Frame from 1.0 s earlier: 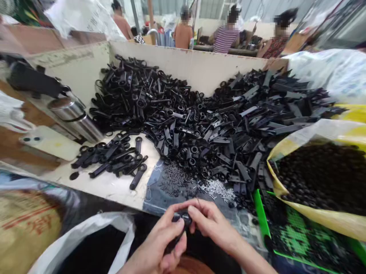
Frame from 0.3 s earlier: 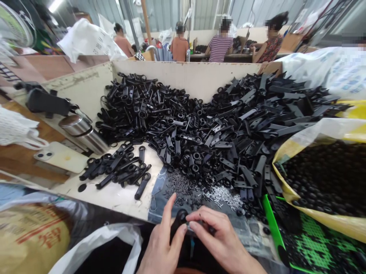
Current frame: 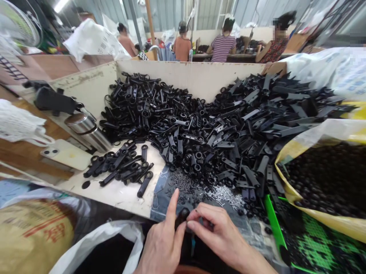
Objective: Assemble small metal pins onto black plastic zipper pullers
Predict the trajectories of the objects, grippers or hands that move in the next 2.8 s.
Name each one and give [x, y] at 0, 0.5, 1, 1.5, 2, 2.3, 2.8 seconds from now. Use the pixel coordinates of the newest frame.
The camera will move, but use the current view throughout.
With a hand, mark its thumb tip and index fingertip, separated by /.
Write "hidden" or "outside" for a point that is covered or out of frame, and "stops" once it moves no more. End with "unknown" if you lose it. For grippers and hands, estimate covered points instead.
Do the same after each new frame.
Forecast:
black plastic zipper puller: [180, 220] [177, 216] [184, 225] [183, 224] [180, 237] [172, 211] [175, 203]
thin metal pin: hidden hidden [205, 206] hidden hidden hidden [187, 200]
left hand: [179, 221]/[174, 191] [177, 215]/[168, 187] [191, 237]/[189, 209] [187, 220]/[187, 212] [186, 241]/[192, 239] [176, 209]/[177, 213] [171, 204]/[176, 206]
right hand: [189, 220]/[189, 227] [203, 216]/[201, 225] [193, 213]/[185, 207] [189, 212]/[180, 204] [189, 246]/[183, 219] [204, 212]/[202, 214] [187, 199]/[185, 205]

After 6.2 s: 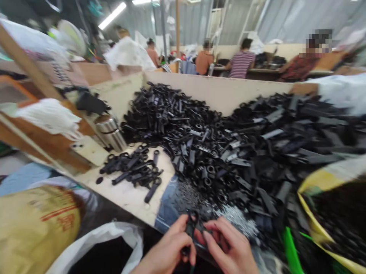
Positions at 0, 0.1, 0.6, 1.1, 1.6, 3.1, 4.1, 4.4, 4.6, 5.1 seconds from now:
black plastic zipper puller: [190, 230] [193, 230] [196, 233] [196, 235] [190, 230] [187, 225] [185, 223] [185, 222] stops
thin metal pin: hidden hidden hidden hidden [198, 241] [193, 227] [192, 227] [192, 226] [192, 225] [190, 223]
left hand: [197, 234]/[199, 221] [195, 238]/[195, 218] [198, 243]/[195, 221] [197, 243]/[196, 223] [198, 229]/[197, 232] [197, 220]/[194, 225] [194, 220]/[192, 222] [193, 218]/[193, 225] [193, 218]/[194, 227] [192, 217]/[193, 224]
right hand: [207, 235]/[204, 235] [206, 232]/[204, 233] [204, 229]/[202, 232] [206, 233]/[201, 240] [207, 245]/[193, 233] [210, 244]/[196, 225] [204, 240]/[194, 222] [203, 238]/[193, 222] [205, 239]/[195, 223] [197, 236]/[194, 222]

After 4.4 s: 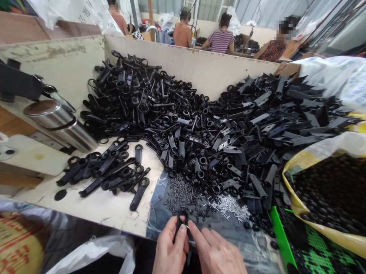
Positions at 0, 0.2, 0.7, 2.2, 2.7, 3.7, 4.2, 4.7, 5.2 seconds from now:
black plastic zipper puller: [180, 224] [180, 224] [179, 223] [171, 214] [158, 219] [175, 221] [172, 226] [169, 233] [177, 228]
thin metal pin: [186, 226] [187, 225] [185, 225] [200, 224] [198, 229] [185, 215] [191, 216] [198, 218] [207, 219]
left hand: [188, 220]/[188, 223] [189, 221]/[188, 226] [187, 220]/[187, 223] [172, 224]/[170, 202] [163, 217]/[162, 209] [169, 229]/[179, 223] unknown
right hand: [200, 236]/[188, 221] [202, 237]/[190, 222] [194, 238]/[189, 221] [210, 232]/[196, 223] [199, 233]/[194, 221] [188, 221]/[184, 229] unknown

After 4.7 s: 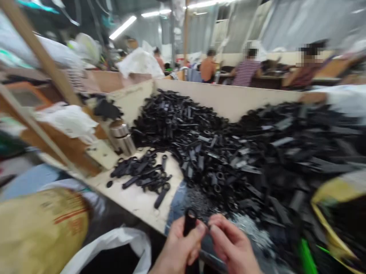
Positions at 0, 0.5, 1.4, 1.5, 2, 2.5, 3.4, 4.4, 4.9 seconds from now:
black plastic zipper puller: [189, 224] [195, 223] [206, 222] [207, 223] [210, 235] [209, 237] [208, 228] [202, 230] [205, 235]
thin metal pin: [215, 224] [223, 226] [226, 237] [228, 238] hidden hidden [238, 231] [236, 232] hidden
left hand: [207, 223]/[204, 231] [212, 223]/[207, 233] [224, 226]/[214, 233] [226, 228]/[215, 236] [219, 249]/[209, 228] [213, 250]/[202, 226] [223, 223]/[213, 226] [216, 230]/[201, 220] [210, 245]/[200, 224]

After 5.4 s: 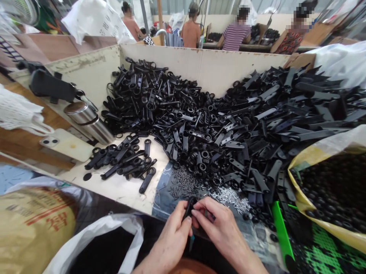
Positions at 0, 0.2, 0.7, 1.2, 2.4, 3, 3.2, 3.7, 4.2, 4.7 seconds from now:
black plastic zipper puller: [189, 211] [188, 210] [181, 212] [182, 209] [180, 209] [177, 208] stops
thin metal pin: hidden hidden [190, 217] [189, 211] [187, 212] [186, 214] [186, 214] [186, 216] [182, 211] [216, 204]
left hand: [190, 216]/[189, 204] [191, 216]/[190, 205] [191, 205]/[190, 211] [187, 207]/[188, 208] [186, 206]/[187, 213] [186, 209]/[183, 204] unknown
right hand: [195, 208]/[195, 214] [196, 209]/[193, 216] [197, 219]/[186, 212] [202, 220]/[188, 213] [201, 227]/[188, 211] [188, 222]/[185, 218] [188, 224]/[190, 228] [198, 224]/[186, 217] [192, 217]/[182, 217] [191, 217]/[182, 218]

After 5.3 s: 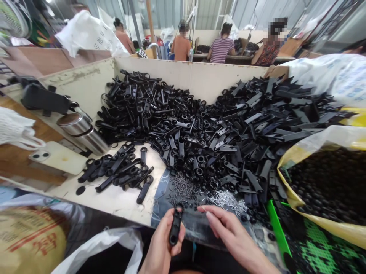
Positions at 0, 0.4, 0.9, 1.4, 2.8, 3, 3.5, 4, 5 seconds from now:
black plastic zipper puller: [176, 225] hidden hidden hidden [190, 191] [190, 206] [185, 253] [165, 215] [189, 173]
thin metal pin: [256, 196] [288, 186] [247, 163] [255, 169] hidden hidden hidden hidden hidden
small round black cap: hidden hidden hidden [269, 177] hidden [194, 197] [192, 240] [169, 205] [192, 171]
right hand: [206, 213]/[198, 210] [279, 186]/[260, 181] [251, 173]/[249, 168] [251, 171]/[248, 170] [202, 199]/[202, 210] [197, 204]/[197, 198] [184, 251]/[181, 244] [155, 209]/[160, 215] [197, 159]/[196, 161]

